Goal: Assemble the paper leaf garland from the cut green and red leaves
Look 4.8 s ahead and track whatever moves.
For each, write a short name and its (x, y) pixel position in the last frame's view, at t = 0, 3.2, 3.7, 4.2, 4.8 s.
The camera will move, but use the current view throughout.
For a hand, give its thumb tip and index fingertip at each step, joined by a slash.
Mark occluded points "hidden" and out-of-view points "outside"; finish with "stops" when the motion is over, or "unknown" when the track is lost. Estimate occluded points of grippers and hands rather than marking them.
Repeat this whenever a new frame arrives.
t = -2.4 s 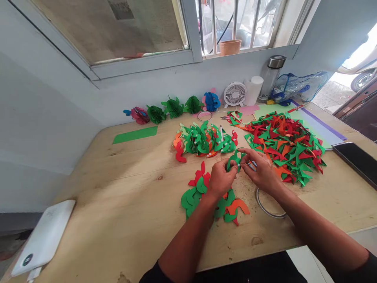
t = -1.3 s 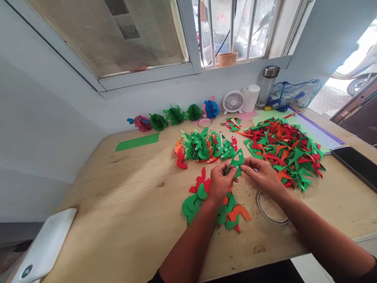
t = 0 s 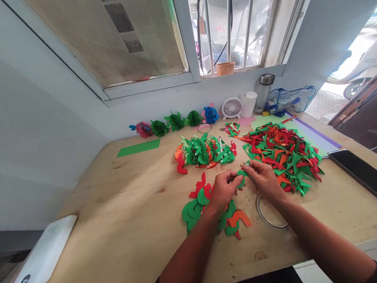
right hand: (243, 168)/(247, 176) (247, 167)/(242, 165) stops

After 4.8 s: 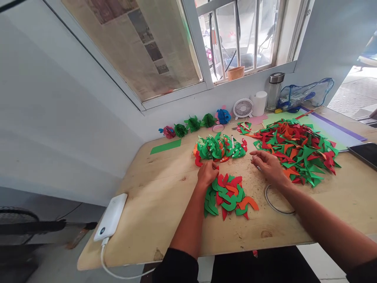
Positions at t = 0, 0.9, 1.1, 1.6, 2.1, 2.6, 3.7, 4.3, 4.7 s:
red paper leaf cutout: (216, 169) (243, 172) (243, 171) (243, 170) (255, 171) (258, 172) (257, 172) (248, 168) (248, 170)
small thread snips: hidden hidden hidden (262, 170) (258, 166) (256, 164) (258, 165) hidden hidden
left hand: (216, 172)/(218, 169) (247, 162)/(240, 159) (248, 161)/(241, 159) (246, 163)/(244, 166) (252, 174)/(256, 174) (256, 175)/(258, 176) (255, 175)/(258, 175) (248, 162)/(247, 164) (249, 162)/(247, 165)
right hand: (253, 156)/(250, 155) (249, 160)/(243, 158) (248, 160)/(247, 164) (256, 155)/(254, 158) (260, 159)/(257, 159) (257, 160)/(255, 160) (258, 157)/(259, 159) (249, 158)/(250, 160) (247, 158)/(248, 161)

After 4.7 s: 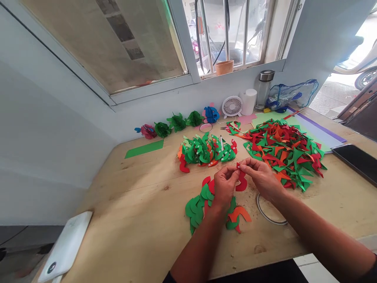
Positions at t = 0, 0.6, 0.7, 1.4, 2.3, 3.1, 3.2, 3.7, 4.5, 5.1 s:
red paper leaf cutout: (241, 178) (241, 180) (241, 180) (242, 180) (241, 181) (243, 184) (242, 181) (243, 181) (251, 176) (253, 174)
left hand: (242, 170)/(240, 172) (242, 171)/(240, 172) (241, 171)/(240, 172) (241, 171)/(240, 173) (239, 171)/(237, 173) (239, 172)/(238, 173) (238, 171)/(238, 173) (240, 171)/(240, 172) (248, 182)/(251, 183) (249, 183)/(252, 185)
right hand: (241, 166)/(241, 169) (239, 166)/(241, 169) (239, 166)/(241, 169) (239, 167)/(241, 170) (238, 168)/(240, 170) (238, 167)/(240, 173) (239, 166)/(240, 172) (240, 166)/(243, 173) (250, 162)/(247, 162) (249, 163)/(248, 163)

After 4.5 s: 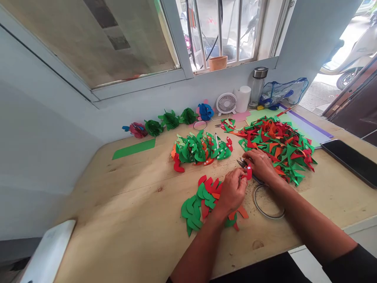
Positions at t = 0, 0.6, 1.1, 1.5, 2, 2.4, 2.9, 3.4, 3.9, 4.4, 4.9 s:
red paper leaf cutout: (248, 173) (249, 171) (249, 171) (249, 172) (233, 169) stops
small thread snips: (243, 164) (243, 164) (242, 164) (242, 164) (250, 171) hidden hidden hidden hidden hidden hidden
left hand: (244, 180)/(248, 181) (245, 180)/(249, 182) (245, 180)/(248, 181) (246, 180)/(249, 181) (232, 166)/(233, 167) (228, 164)/(228, 164) (231, 166)/(231, 169) (232, 166)/(233, 169) stops
right hand: (246, 160)/(243, 160) (244, 160)/(243, 161) (246, 162)/(245, 162) (245, 160)/(245, 162) (243, 156)/(244, 158) (232, 169)/(234, 172) (233, 167)/(235, 170) stops

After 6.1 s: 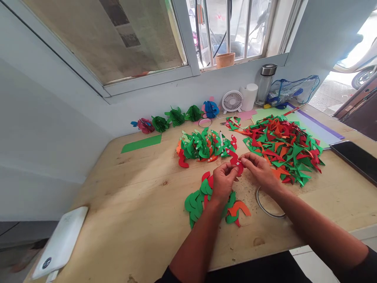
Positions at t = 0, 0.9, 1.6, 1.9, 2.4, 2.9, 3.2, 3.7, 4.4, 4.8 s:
red paper leaf cutout: (236, 163) (249, 164) stops
small thread snips: hidden (245, 161) (245, 161) (245, 160) (246, 161) (246, 161) (246, 161) (245, 161) (246, 161) (256, 171)
left hand: (240, 167)/(238, 169) (246, 177)/(248, 178) stops
right hand: (241, 160)/(240, 164) (250, 158)/(246, 157) (248, 157)/(247, 158) (247, 158)/(248, 159) (248, 158)/(249, 160) (249, 158)/(247, 157) (248, 158)/(248, 159) (249, 158)/(249, 160) (251, 160)/(251, 161) (254, 152)/(254, 155)

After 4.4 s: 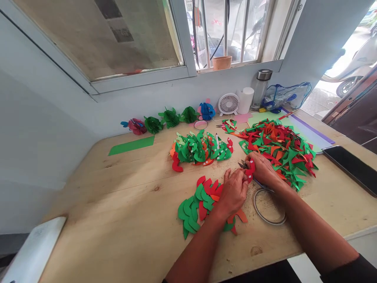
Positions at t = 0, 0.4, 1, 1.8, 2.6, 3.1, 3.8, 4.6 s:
red paper leaf cutout: (250, 171) (249, 170) (222, 160) (227, 154) (228, 153) stops
small thread snips: (243, 165) (268, 187) stops
left hand: (245, 183)/(249, 183) (244, 182)/(248, 183) (228, 164)/(226, 166) (234, 168)/(233, 169) (232, 167)/(233, 167) stops
right hand: (247, 164)/(247, 165) (251, 156)/(251, 159) (254, 151)/(255, 155) (234, 165)/(235, 167) stops

